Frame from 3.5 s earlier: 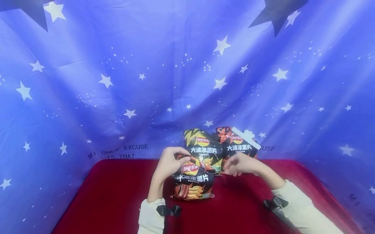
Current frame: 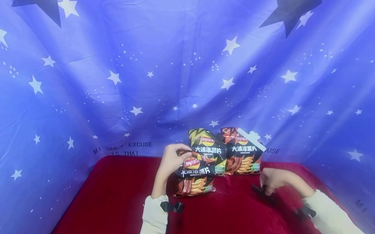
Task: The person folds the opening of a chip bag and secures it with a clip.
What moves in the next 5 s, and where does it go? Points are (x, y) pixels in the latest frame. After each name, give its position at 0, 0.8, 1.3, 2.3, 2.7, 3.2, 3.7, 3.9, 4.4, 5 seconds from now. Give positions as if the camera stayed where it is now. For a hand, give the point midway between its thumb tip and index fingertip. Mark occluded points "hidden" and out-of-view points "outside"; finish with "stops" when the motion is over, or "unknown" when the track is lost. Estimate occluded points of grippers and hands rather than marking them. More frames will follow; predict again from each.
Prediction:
dark gray bag clip: hidden (229, 147) (224, 145) (216, 149) (214, 150) (211, 152) (209, 154) (207, 154) (211, 152) (208, 154)

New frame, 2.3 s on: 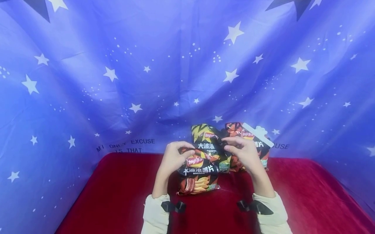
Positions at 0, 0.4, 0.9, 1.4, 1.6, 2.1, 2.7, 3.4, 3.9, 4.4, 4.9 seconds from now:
dark gray bag clip: (219, 147) (217, 148) (214, 150) (212, 152) (210, 152) (214, 150) (211, 152) (208, 153) stops
right hand: (229, 143) (227, 144) (225, 145) (221, 147) (220, 148) (225, 146) (222, 148) (219, 149) (217, 149) stops

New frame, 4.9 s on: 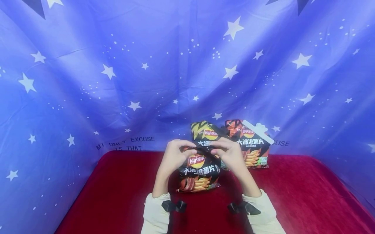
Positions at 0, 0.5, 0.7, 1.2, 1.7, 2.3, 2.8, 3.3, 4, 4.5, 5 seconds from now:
red and black Lay's chip bag: (199, 170) (199, 170) (199, 170) (199, 170) (198, 170) (198, 170) (197, 169) (198, 167) (197, 167) (196, 167) (190, 161)
dark gray bag clip: (206, 153) (207, 153) (206, 153) (206, 153) (206, 152) (206, 152) (206, 151) (207, 149) (206, 149) (206, 151) (203, 145)
left hand: (201, 149) (201, 150) (201, 150) (202, 149) (201, 149) (193, 142) (182, 157) (182, 154) (180, 154) (181, 160) (175, 148)
right hand: (215, 148) (214, 148) (214, 148) (214, 148) (217, 149) (218, 159) (218, 158) (219, 157) (218, 158) (219, 162) (218, 160)

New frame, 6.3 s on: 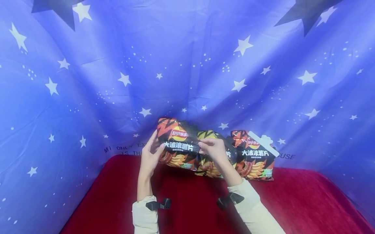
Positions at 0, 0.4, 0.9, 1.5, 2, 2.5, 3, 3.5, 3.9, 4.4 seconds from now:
left hand: (165, 139) (166, 141) (166, 143) (167, 145) (168, 146) stops

